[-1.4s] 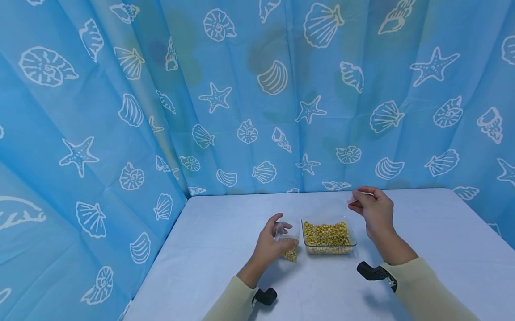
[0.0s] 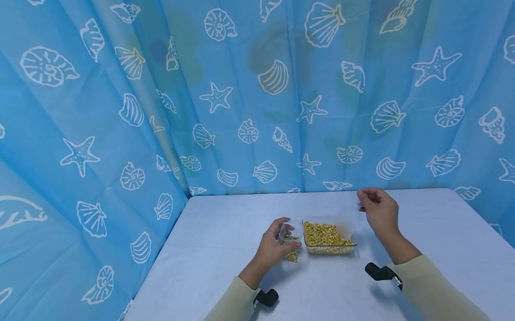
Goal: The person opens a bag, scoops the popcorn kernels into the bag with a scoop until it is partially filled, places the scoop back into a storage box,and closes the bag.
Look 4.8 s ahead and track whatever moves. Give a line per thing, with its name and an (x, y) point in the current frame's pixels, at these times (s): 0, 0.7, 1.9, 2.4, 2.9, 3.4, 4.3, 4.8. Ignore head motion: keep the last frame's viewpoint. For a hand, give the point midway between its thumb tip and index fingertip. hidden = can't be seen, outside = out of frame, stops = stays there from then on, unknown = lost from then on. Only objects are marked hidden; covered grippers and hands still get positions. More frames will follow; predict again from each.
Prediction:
translucent plastic scoop: (347, 224) (344, 230) (335, 234) (331, 234) (331, 233) (330, 230) (331, 221) (327, 217)
right hand: (360, 190) (361, 199) (355, 222) (353, 226) (354, 225) (357, 224) (362, 208) (358, 200)

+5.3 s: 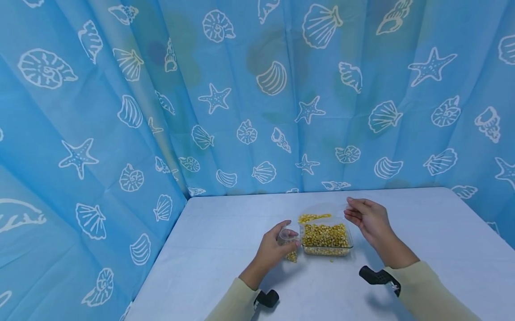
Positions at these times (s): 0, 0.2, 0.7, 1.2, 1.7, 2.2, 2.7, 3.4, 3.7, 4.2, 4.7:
translucent plastic scoop: (319, 215) (316, 216) (312, 218) (312, 219) (311, 220) (310, 220) (309, 221) (309, 221) (310, 221) (323, 217) (335, 212)
right hand: (348, 197) (344, 197) (339, 198) (338, 199) (337, 199) (335, 198) (335, 197) (332, 198) (334, 196) (347, 193) (361, 194)

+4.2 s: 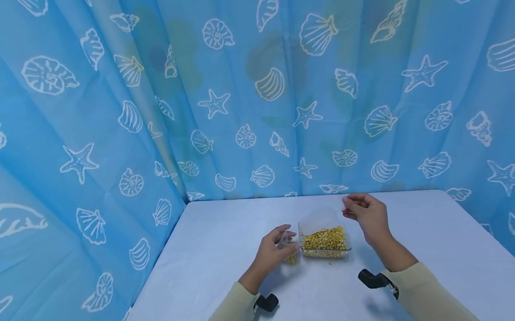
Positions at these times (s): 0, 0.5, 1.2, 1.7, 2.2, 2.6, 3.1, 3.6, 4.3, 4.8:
translucent plastic scoop: (321, 219) (333, 215) (337, 225) (337, 225) (335, 226) (330, 227) (324, 228) stops
right hand: (344, 195) (358, 196) (356, 197) (353, 199) (353, 202) (346, 204) (338, 209) (338, 212) (343, 213) (349, 216)

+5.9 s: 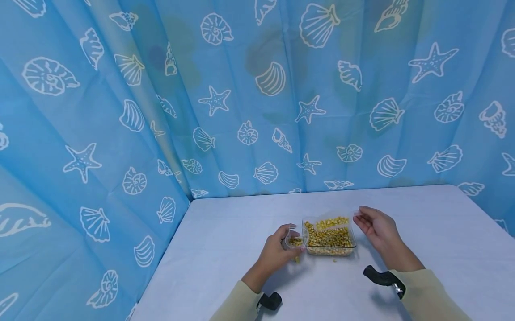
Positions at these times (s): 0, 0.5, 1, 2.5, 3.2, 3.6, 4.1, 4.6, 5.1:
translucent plastic scoop: (332, 221) (327, 218) (322, 220) (318, 222) stops
right hand: (360, 203) (355, 197) (346, 198) (341, 197) stops

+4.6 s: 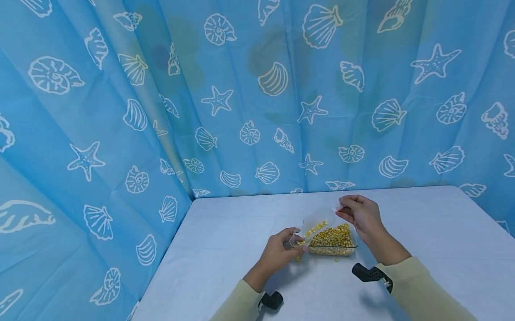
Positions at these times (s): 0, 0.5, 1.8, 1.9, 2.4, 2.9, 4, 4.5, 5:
translucent plastic scoop: (319, 223) (318, 223) (325, 218) (327, 218) (332, 217) (329, 215) (329, 227) (341, 227) (344, 227)
right hand: (341, 196) (339, 195) (350, 193) (352, 193) (357, 196) (348, 195) (347, 203) (359, 194) (358, 196)

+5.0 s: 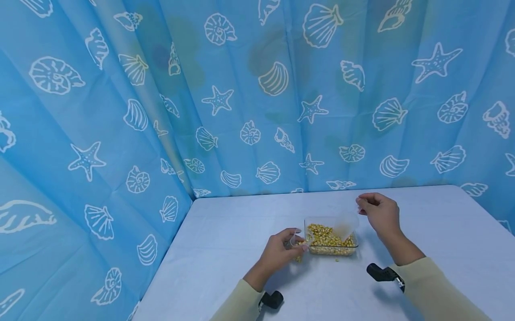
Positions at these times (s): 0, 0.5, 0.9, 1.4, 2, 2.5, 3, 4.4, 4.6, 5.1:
translucent plastic scoop: (345, 226) (342, 230) (340, 231) (338, 231) (335, 227) (332, 222) (326, 220) (320, 223) stops
right hand: (359, 195) (357, 205) (357, 211) (358, 214) (361, 206) (358, 199) (352, 199) (341, 196) stops

